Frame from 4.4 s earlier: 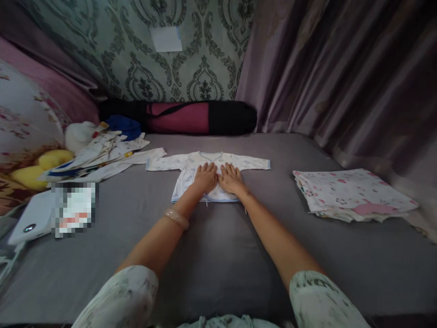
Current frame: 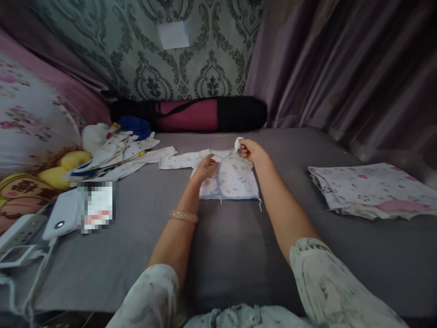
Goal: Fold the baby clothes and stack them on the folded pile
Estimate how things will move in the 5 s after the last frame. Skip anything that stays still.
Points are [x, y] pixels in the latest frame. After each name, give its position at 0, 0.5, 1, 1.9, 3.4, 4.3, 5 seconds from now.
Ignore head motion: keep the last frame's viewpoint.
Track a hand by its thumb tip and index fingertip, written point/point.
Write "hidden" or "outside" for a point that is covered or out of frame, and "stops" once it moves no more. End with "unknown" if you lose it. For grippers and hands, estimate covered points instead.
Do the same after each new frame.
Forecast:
left hand: [217, 163]/[215, 155] [215, 165]/[214, 156] [220, 164]/[220, 156] [219, 163]/[220, 157] [221, 161]/[220, 158] [209, 176]/[206, 168] [205, 175]/[204, 166]
right hand: [237, 142]/[242, 144] [220, 152]/[222, 157] [248, 151]/[244, 150] [239, 156]/[236, 155] [234, 159]/[239, 152] [226, 157]/[231, 150] [214, 159]/[215, 152]

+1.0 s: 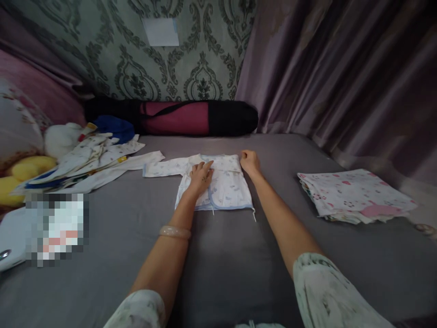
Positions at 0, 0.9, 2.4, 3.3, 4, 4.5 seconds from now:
left hand: [212, 171]/[212, 162] [211, 170]/[212, 163] [213, 168]/[211, 165] [200, 184]/[196, 175] [195, 183]/[195, 173] [189, 184]/[192, 172]
right hand: [241, 157]/[236, 156] [232, 163]/[228, 161] [227, 165]/[231, 158] [218, 163]/[223, 156] [205, 165]/[207, 157] [227, 169]/[230, 161]

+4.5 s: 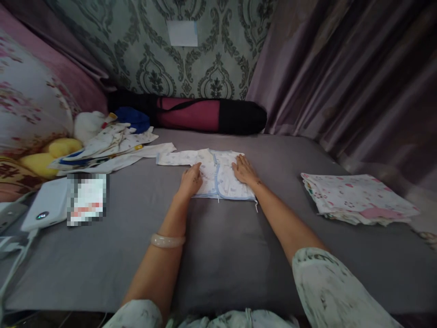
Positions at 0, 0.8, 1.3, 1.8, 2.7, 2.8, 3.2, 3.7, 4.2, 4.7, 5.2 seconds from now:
left hand: [198, 173]/[201, 163] [178, 167]/[180, 162] [188, 166]/[192, 160] [198, 172]/[203, 167] [209, 170]/[210, 166] [208, 172]/[210, 166] [200, 169]/[205, 162] [190, 159]/[192, 156] [205, 153]/[201, 156] [197, 154]/[196, 157] [218, 174]/[215, 170]
right hand: [234, 163]/[237, 157] [221, 178]/[222, 167] [203, 178]/[204, 169] [203, 157]/[201, 151] unknown

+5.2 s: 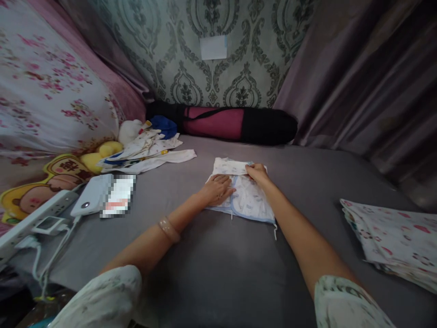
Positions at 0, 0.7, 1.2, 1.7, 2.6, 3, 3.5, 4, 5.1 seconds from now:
left hand: [234, 188]/[232, 183] [216, 164]/[219, 163] [215, 172]/[221, 155] [218, 167]/[220, 158] [235, 174]/[232, 164] [236, 173]/[235, 164] [236, 173]/[232, 163] [230, 171]/[226, 161] [235, 202]/[233, 186]
right hand: [246, 166]/[245, 172] [245, 167]/[245, 174] [249, 169]/[251, 171] [248, 170]/[251, 171] [238, 176]/[236, 166] [240, 175]/[237, 165] [243, 172]/[242, 165] [250, 171]/[253, 164] [241, 205]/[240, 190]

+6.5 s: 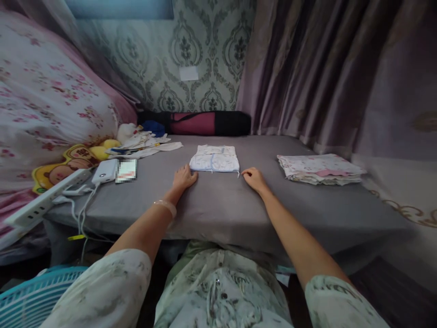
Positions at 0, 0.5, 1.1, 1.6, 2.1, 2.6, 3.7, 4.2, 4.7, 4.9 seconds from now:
white baby shirt with blue trim: [215, 159] [215, 157] [216, 154] [216, 153] [215, 152] [215, 149] [217, 150] [218, 152] [218, 150] [216, 148]
left hand: [197, 172]/[190, 168] [193, 172]/[195, 164] [191, 167]/[197, 164] [197, 164]/[198, 164] [197, 161]/[198, 162] [195, 155]/[198, 155] [200, 145]/[201, 145] [199, 145]/[198, 148] [200, 142]/[198, 141] [210, 145]/[211, 143]
right hand: [246, 174]/[240, 175] [241, 174]/[238, 168] [238, 167]/[234, 169] [238, 172]/[231, 167] [237, 166]/[231, 164] [235, 157]/[232, 157] [234, 146]/[233, 148] [236, 147]/[237, 148] [238, 143]/[237, 144] [223, 143]/[221, 142]

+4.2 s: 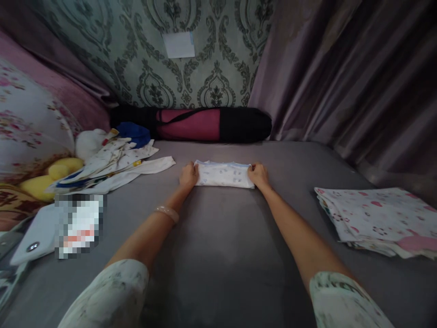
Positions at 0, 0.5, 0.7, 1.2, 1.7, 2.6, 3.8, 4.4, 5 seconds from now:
left hand: [197, 166]/[195, 168] [197, 163]/[195, 160] [213, 170]/[214, 164] [216, 174]/[217, 167] [216, 174]/[214, 166] [204, 174]/[201, 166] [218, 176]/[217, 167] [217, 173]/[216, 165] [204, 175]/[201, 166]
right hand: [250, 167]/[250, 167] [253, 164]/[252, 163] [233, 168]/[229, 164] [218, 176]/[216, 167] [223, 173]/[226, 165] [236, 175]/[235, 167] [228, 175]/[227, 166] [221, 173]/[221, 165] [211, 172]/[215, 162]

